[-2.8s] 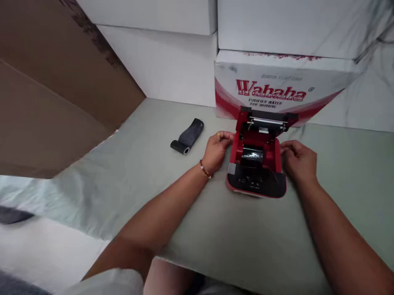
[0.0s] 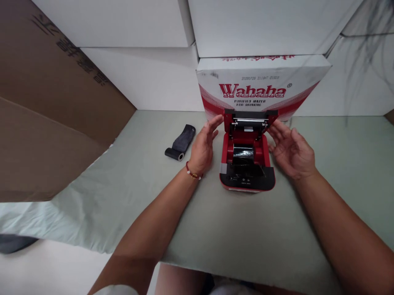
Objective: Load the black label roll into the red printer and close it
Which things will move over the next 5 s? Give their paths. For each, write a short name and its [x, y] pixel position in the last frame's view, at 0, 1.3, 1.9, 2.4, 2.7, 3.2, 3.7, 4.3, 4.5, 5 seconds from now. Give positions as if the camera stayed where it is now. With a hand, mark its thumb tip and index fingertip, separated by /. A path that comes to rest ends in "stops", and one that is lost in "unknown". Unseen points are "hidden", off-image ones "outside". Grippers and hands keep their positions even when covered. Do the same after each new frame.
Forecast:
left hand: [207, 118]/[222, 118] [239, 143]/[236, 157] [232, 167]/[239, 125] [227, 173]/[232, 119] [229, 174]/[228, 122] [228, 171]/[226, 133] [221, 153]/[221, 135] [210, 140]/[216, 137] stops
right hand: [290, 126]/[266, 117] [266, 155]/[261, 166] [271, 169]/[253, 164] [271, 182]/[249, 188] [280, 158]/[260, 152] [267, 161]/[253, 154] [269, 159]/[254, 150] [277, 151]/[265, 144] [277, 151]/[265, 146] [276, 152]/[263, 148]

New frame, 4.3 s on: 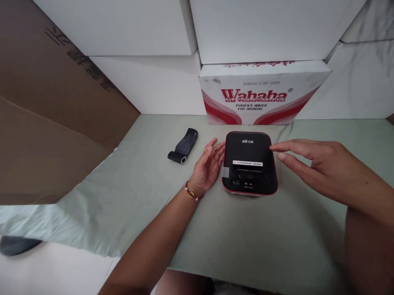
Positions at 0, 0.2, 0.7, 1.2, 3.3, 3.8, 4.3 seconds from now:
left hand: [212, 144]/[219, 140] [212, 144]/[219, 140] [212, 145]/[219, 140] [213, 144]/[218, 140] [227, 170]/[220, 130] stops

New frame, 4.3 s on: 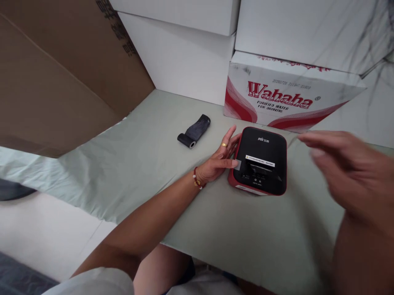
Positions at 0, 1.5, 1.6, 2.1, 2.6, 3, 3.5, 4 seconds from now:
left hand: [240, 164]/[239, 125] [238, 166]/[240, 125] [238, 167]/[240, 125] [239, 167]/[247, 134] [239, 167]/[248, 133] [239, 166]/[245, 129] [237, 165]/[248, 131] [238, 166]/[247, 131]

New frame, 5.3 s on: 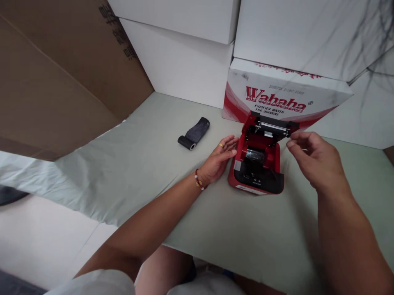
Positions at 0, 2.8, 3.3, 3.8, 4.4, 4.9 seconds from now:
red and black label printer: [259, 162] [273, 148] [273, 148] [273, 148] [273, 148] [261, 162]
black label roll with wrinkled tail: [188, 141] [242, 165] [258, 189] [262, 165] [254, 158] [255, 155]
left hand: [238, 152]/[236, 137] [234, 147]/[245, 149] [242, 177]/[264, 160] unknown
right hand: [286, 143]/[287, 138] [245, 183]/[243, 167] [276, 192]/[264, 185] [251, 170]/[249, 164] [260, 157]/[255, 152] [324, 128]/[312, 124]

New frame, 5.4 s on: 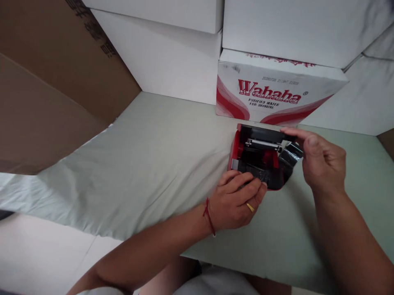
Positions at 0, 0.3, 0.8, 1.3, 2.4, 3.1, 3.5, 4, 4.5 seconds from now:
glossy black label roll: [294, 152] [294, 152] [294, 152] [294, 152] [294, 152] [294, 152] [294, 152] [294, 150] [274, 152]
black label roll with wrinkled tail: [252, 152] [252, 152] [252, 152] [252, 152] [252, 152] [247, 151] [272, 169] [312, 197] [312, 197]
left hand: [258, 197]/[270, 189] [258, 197]/[268, 188] [256, 195]/[271, 186] [241, 169]/[231, 142] [233, 156]/[232, 147] stops
right hand: [306, 143]/[284, 135] [282, 170]/[268, 159] [278, 172]/[265, 160] [283, 185]/[265, 180] [309, 134]/[296, 123] [259, 152]/[255, 151] unknown

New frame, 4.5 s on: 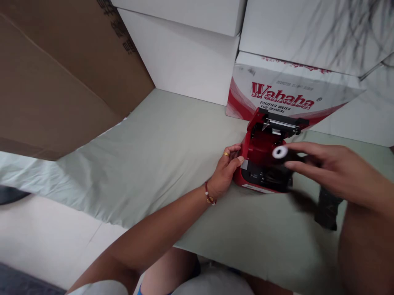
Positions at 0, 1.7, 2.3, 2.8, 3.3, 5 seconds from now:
glossy black label roll: [287, 156] [302, 178] stops
black label roll with wrinkled tail: [329, 202] [329, 202] [329, 202] [329, 202] [329, 202] [330, 193]
left hand: [244, 156]/[241, 149] [256, 190]/[265, 188] [252, 184]/[258, 166] [246, 163]/[238, 137] [246, 163]/[240, 132] [246, 162]/[245, 141]
right hand: [287, 162]/[282, 152] [325, 112]/[291, 116] [278, 176]/[270, 165] [281, 179]/[270, 168] [279, 199]/[266, 192] [325, 180]/[329, 182]

